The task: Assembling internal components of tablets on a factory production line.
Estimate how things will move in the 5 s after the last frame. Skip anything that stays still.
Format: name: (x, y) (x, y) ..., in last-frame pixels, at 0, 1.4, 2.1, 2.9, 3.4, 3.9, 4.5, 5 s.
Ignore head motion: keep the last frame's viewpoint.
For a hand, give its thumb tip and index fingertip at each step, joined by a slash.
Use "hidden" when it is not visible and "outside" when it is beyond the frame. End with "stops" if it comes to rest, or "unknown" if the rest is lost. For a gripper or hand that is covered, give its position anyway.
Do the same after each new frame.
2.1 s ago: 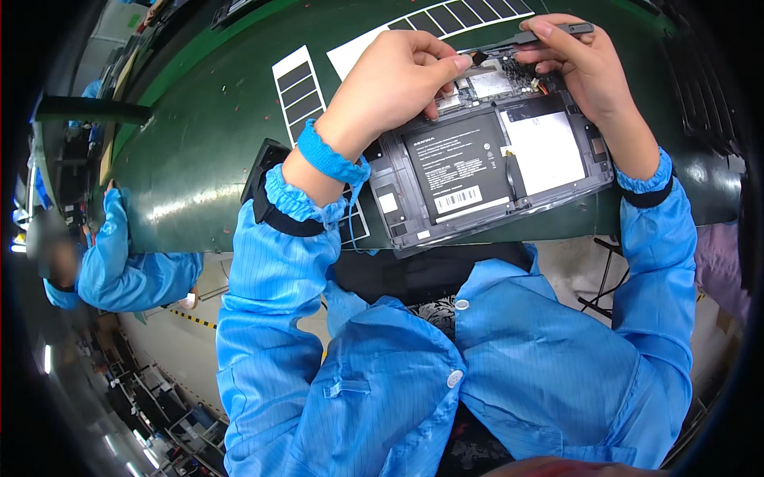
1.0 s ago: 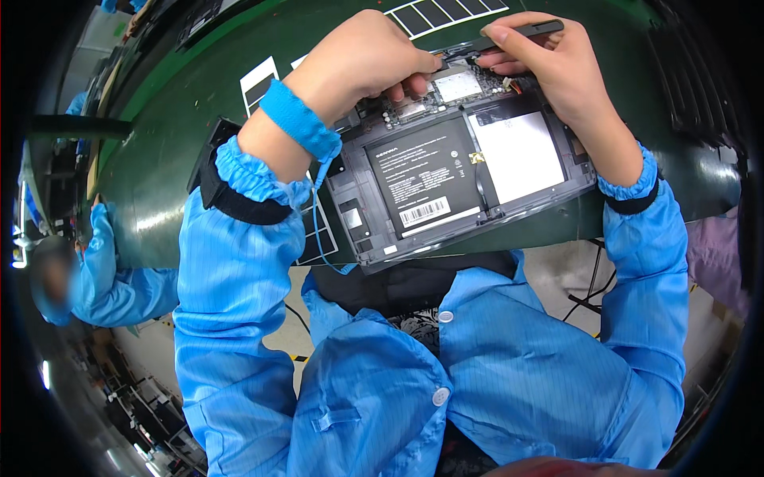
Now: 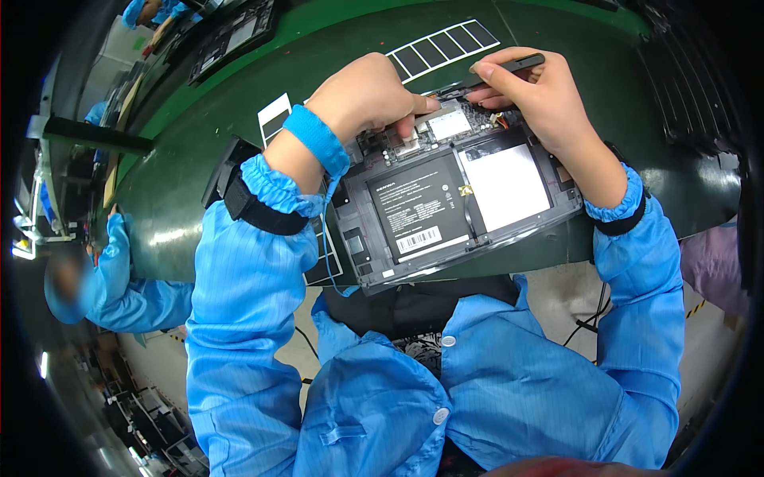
black tweezers: (495, 73) (318, 86) (313, 100) (455, 82) (445, 89) (445, 92) (444, 88) (442, 87)
black adhesive patch: hidden hidden (277, 144) (379, 121) (369, 130) (371, 135) (373, 131) (369, 125)
left hand: (436, 106)/(404, 123) (324, 161)/(292, 131) (323, 160)/(293, 129) (313, 157)/(297, 133) (382, 213)/(374, 174) (383, 212)/(375, 171) (414, 216)/(390, 163) (429, 224)/(402, 156)
right hand: (481, 66)/(474, 66) (300, 89)/(313, 91) (296, 108)/(304, 104) (440, 74)/(432, 79) (431, 85)/(426, 87) (438, 79)/(431, 82) (434, 77)/(429, 77) (431, 79)/(426, 77)

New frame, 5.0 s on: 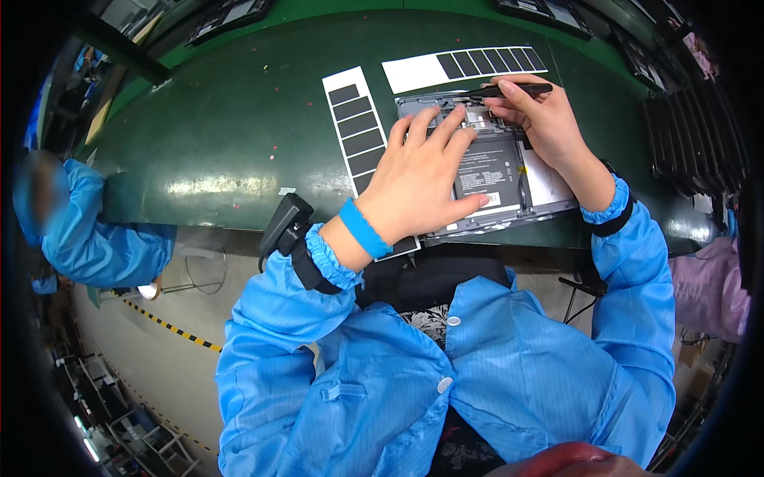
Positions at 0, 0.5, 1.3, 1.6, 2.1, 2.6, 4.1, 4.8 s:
open tablet with exposed battery: (492, 163) (492, 163) (492, 163) (492, 163) (492, 163) (492, 163) (500, 146) outside
black tweezers: (507, 91) (451, 45) (378, 57) (399, 42) (583, 88) (577, 105) hidden hidden
black adhesive patch: (351, 92) (351, 92) (352, 88) (362, 72) (547, 86) (546, 115) hidden hidden
left hand: (479, 195)/(469, 134) (349, 107)/(330, 82) (363, 121)/(343, 87) (368, 118)/(351, 87) (538, 159)/(530, 120) (537, 196)/(549, 166) (428, 199)/(424, 144) (395, 191)/(377, 140)
right hand: (505, 82)/(494, 80) (440, 33)/(436, 36) (364, 61)/(372, 60) (377, 42)/(379, 45) (583, 80)/(574, 77) (579, 98)/(565, 97) (568, 137)/(573, 110) outside

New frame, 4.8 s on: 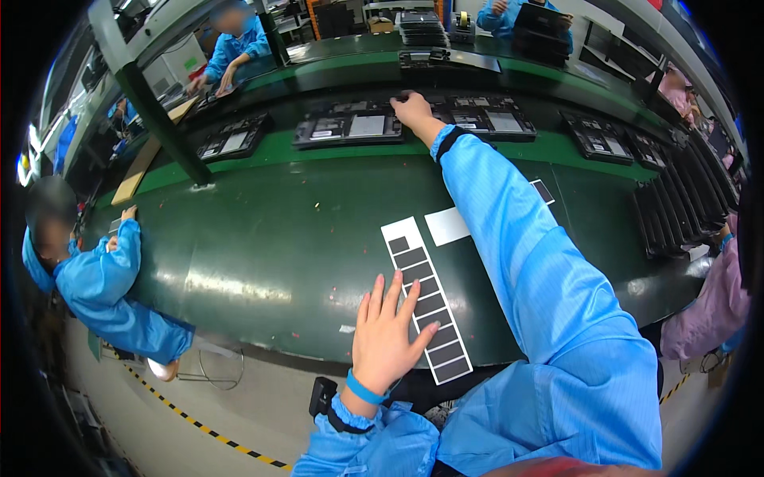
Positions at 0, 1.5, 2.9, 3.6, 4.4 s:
open tablet with exposed battery: (350, 124) (331, 144) stops
open tablet with exposed battery: (483, 117) (508, 281) (510, 293) stops
left hand: (433, 325)/(416, 283) (411, 306)/(408, 279) unknown
right hand: (390, 100)/(400, 95) (579, 255)/(582, 229) (493, 184)/(491, 184) (493, 180)/(489, 177) (491, 182)/(487, 179)

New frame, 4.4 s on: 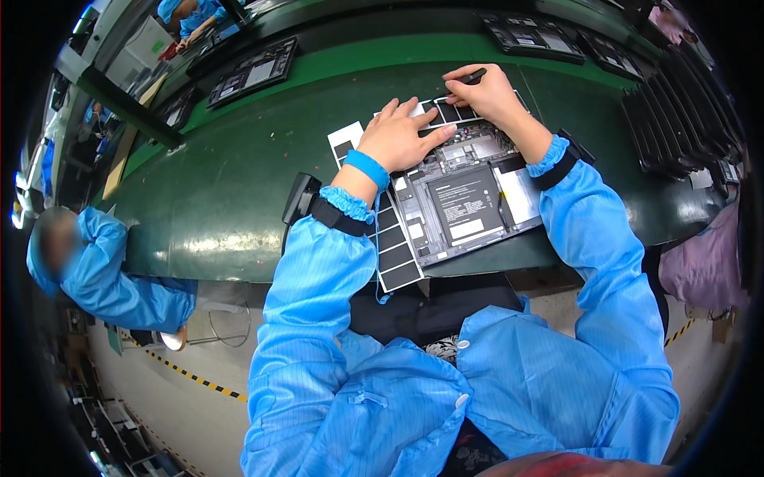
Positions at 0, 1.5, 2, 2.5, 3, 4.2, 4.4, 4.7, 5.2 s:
black tweezers: (461, 85) (514, 118) (513, 120) (514, 121) (513, 120) (536, 97) (504, 82) (371, 107) (372, 112)
black adhesive patch: (431, 110) (470, 138) (472, 135) (474, 135) (472, 135) hidden hidden hidden hidden
left hand: (450, 134)/(432, 112) (463, 134)/(447, 145) (467, 133)/(449, 145) (466, 132)/(447, 144) (472, 140)/(444, 148) (369, 133)/(360, 142) (320, 157)/(318, 161) (370, 168)/(347, 143) (371, 170)/(345, 141)
right hand: (448, 85)/(446, 83) (506, 113)/(500, 115) (503, 117)/(499, 118) (502, 117)/(499, 119) (502, 117)/(499, 119) (532, 84)/(524, 90) (486, 74)/(481, 80) (359, 111)/(365, 114) (361, 116)/(366, 117)

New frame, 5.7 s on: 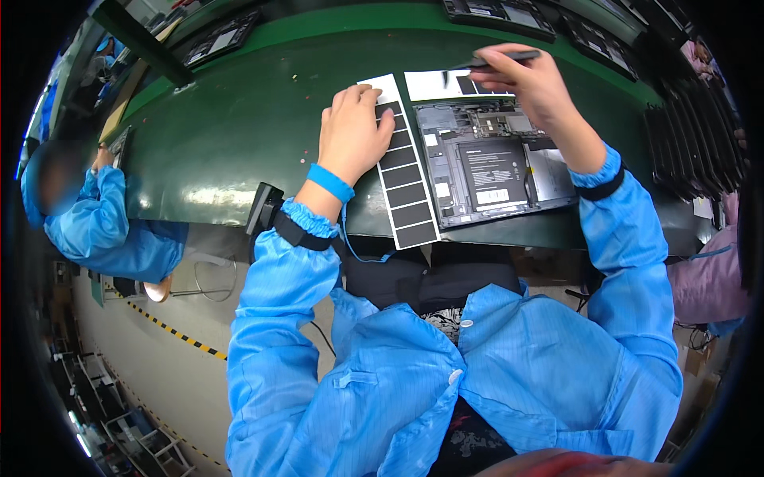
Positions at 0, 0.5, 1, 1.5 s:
black tweezers: (493, 61) (515, 99) (513, 99) (514, 92)
black adhesive patch: (446, 79) (472, 112) (471, 113) (471, 103)
left hand: (387, 113)/(376, 91) (465, 184)/(476, 152) (474, 186)/(478, 149) (492, 177)/(483, 135)
right hand: (487, 53)/(478, 55) (509, 93)/(499, 97) (507, 93)/(498, 95) (508, 83)/(499, 83)

